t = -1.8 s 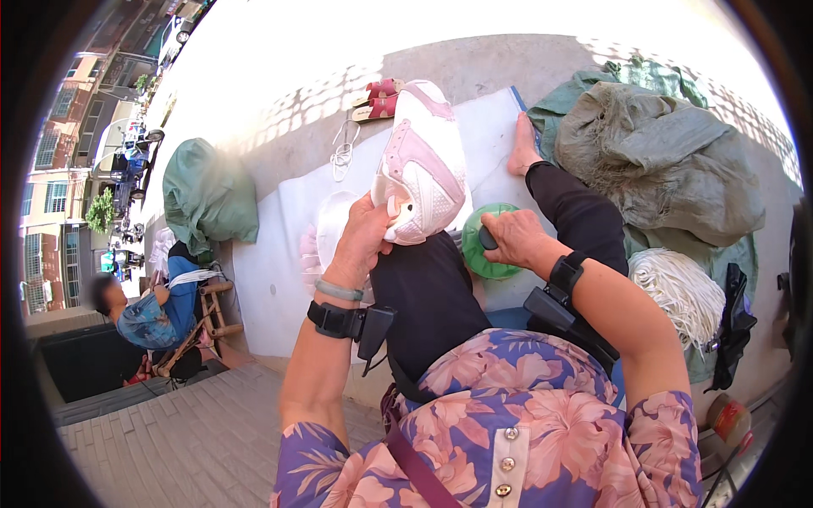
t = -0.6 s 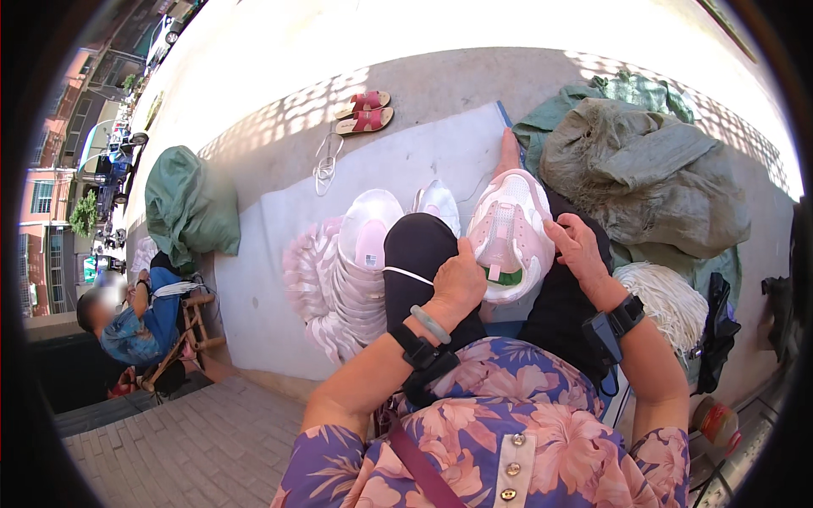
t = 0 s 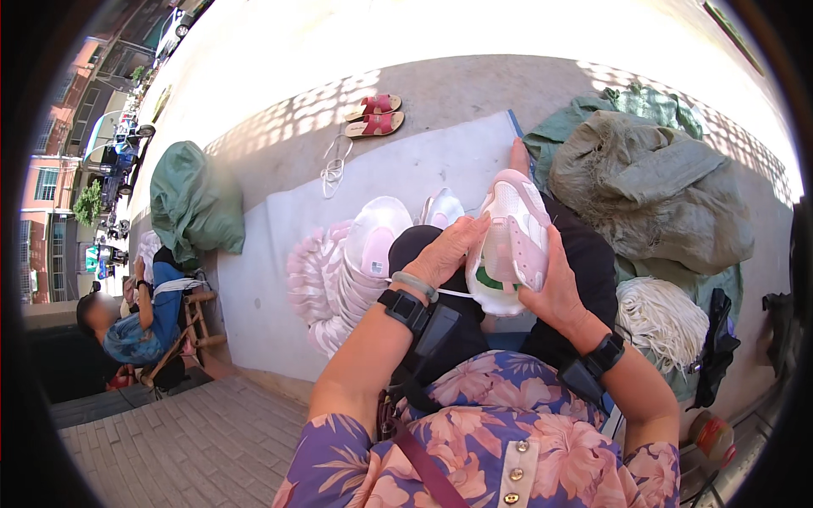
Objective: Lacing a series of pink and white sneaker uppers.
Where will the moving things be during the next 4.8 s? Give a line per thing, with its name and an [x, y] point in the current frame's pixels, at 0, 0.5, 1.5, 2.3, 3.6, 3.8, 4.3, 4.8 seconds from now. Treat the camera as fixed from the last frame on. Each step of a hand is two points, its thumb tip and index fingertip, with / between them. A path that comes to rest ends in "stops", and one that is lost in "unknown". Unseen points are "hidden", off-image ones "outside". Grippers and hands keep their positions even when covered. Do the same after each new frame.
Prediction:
pink and white sneaker upper: [509, 241] [487, 249] [516, 251] [511, 249] [510, 252] [503, 250] [505, 257] [503, 261]
white cord strap: [451, 292] [451, 292] [430, 282] [397, 313] [430, 313] stops
left hand: [489, 222]/[491, 231] [485, 178]/[473, 187] [393, 290]/[394, 291] [473, 316]/[469, 303] [501, 290]/[496, 264] [487, 288]/[483, 257] [485, 291]/[479, 265] [481, 300]/[472, 275]
right hand: [528, 285]/[554, 225] [522, 281]/[517, 224] [536, 284]/[555, 245] [534, 288]/[551, 280] [530, 287]/[541, 276] [521, 287]/[533, 270] [598, 266]/[600, 267] [613, 305]/[616, 306]

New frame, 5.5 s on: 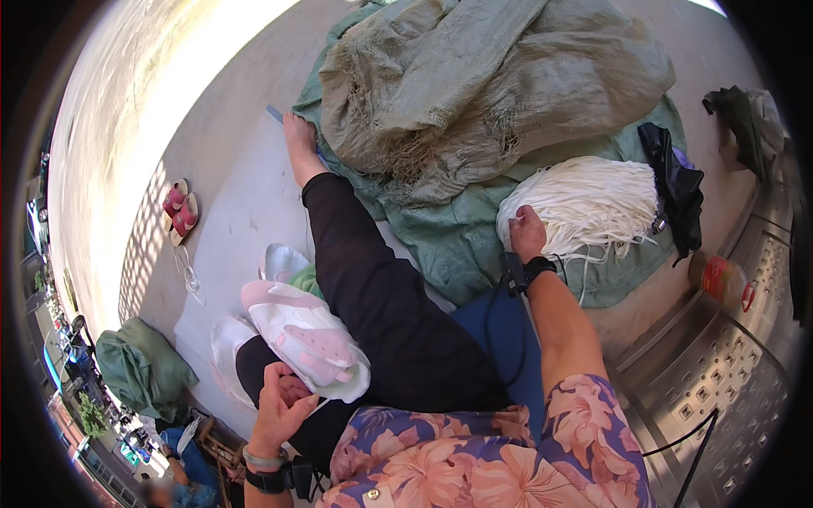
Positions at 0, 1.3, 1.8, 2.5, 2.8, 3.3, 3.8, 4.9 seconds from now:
pink and white sneaker upper: [307, 339] [304, 336] [304, 336] [299, 335] [303, 322] [308, 327] [303, 343] [307, 338]
white flat shoelace: hidden [367, 427] [352, 341] [320, 346] [318, 333] [323, 332] [319, 324] [297, 324]
left hand: [313, 400]/[294, 374] [338, 468]/[347, 451] [287, 403]/[293, 396] [313, 375]/[300, 366] [326, 363]/[298, 346] [317, 361]/[304, 349] [297, 361]/[300, 360] [294, 326]/[282, 326]
right hand: [510, 220]/[518, 212] [406, 403]/[411, 395] [443, 245]/[438, 232] [346, 348]/[349, 315] [352, 351]/[339, 322] [353, 352]/[347, 325] [350, 286]/[364, 281] [312, 326]/[311, 319]

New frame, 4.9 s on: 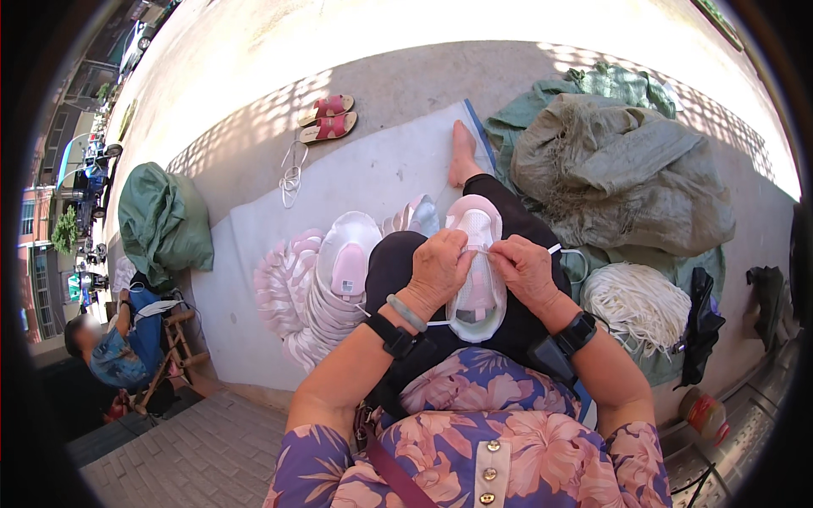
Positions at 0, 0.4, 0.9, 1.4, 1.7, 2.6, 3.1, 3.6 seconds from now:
right hand: [494, 257]/[494, 252] [495, 251]/[496, 248] [489, 249]/[493, 247] [485, 249]/[485, 246] [489, 251]/[490, 247] [480, 250]/[484, 246] [490, 250]/[492, 245] [490, 252]/[492, 248]

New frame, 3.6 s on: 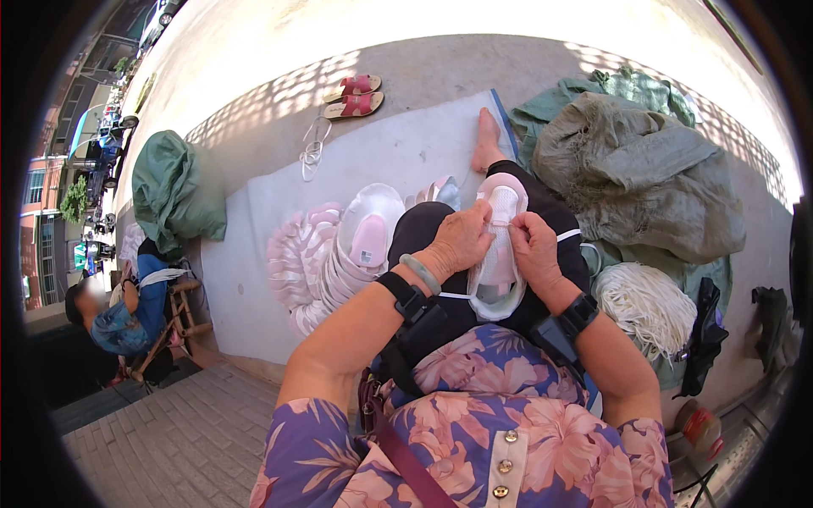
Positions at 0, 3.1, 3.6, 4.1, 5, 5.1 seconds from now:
pink and white sneaker upper: [499, 246] [487, 229] [497, 239] stops
left hand: [489, 235]/[484, 220] [513, 291]/[519, 254] [477, 223]/[473, 210] [464, 225]/[466, 211] [476, 225]/[475, 223] [474, 225]/[473, 224]

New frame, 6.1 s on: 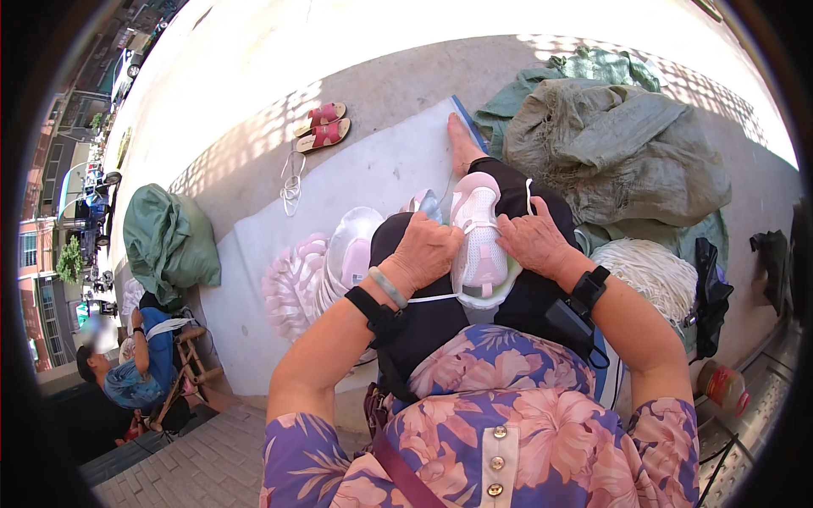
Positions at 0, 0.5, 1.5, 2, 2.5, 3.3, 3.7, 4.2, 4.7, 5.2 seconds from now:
white flat shoelace: [480, 225] [476, 227] [471, 230] [462, 232] [468, 222] [414, 246] [420, 245] [444, 237] [440, 239] [428, 262]
left hand: [451, 244]/[450, 245] [435, 238]/[435, 240] [142, 297]/[142, 295] [176, 289]/[177, 282] [219, 292]/[217, 298] [183, 343]/[178, 350] [193, 325]/[190, 324] [207, 316]/[204, 318] [189, 354]/[186, 360] [162, 409]/[161, 417]
right hand: [501, 241]/[506, 227] [506, 241]/[514, 235] [701, 244]/[701, 239] [775, 273]/[776, 260] [756, 283]/[753, 288] [662, 266]/[668, 277] [647, 277]/[656, 287] [637, 289]/[642, 298] [631, 286]/[632, 293] [608, 285]/[611, 293]

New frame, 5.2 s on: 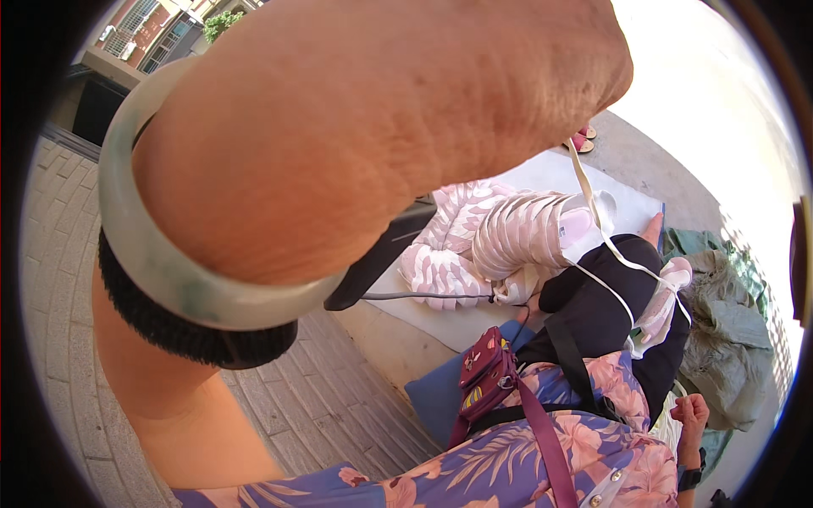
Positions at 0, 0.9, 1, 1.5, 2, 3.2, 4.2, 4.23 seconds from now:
white flat shoelace: [661, 278] [668, 306] [675, 307] [682, 298] [682, 287] [663, 286] [696, 280] [699, 280]
left hand: [500, 117]/[474, 118] [431, 348]/[414, 352] [448, 410]/[441, 415] [640, 263]/[614, 262] [630, 196]/[625, 219] [641, 296]/[634, 303] [692, 101]/[694, 107] [695, 86]/[697, 90]
right hand: [689, 396]/[683, 404] [688, 367]/[684, 373] [685, 362]/[680, 368] [693, 383]/[687, 387] [702, 357]/[698, 358] [673, 316]/[669, 319] [678, 306]/[673, 308] [678, 306]/[673, 308]

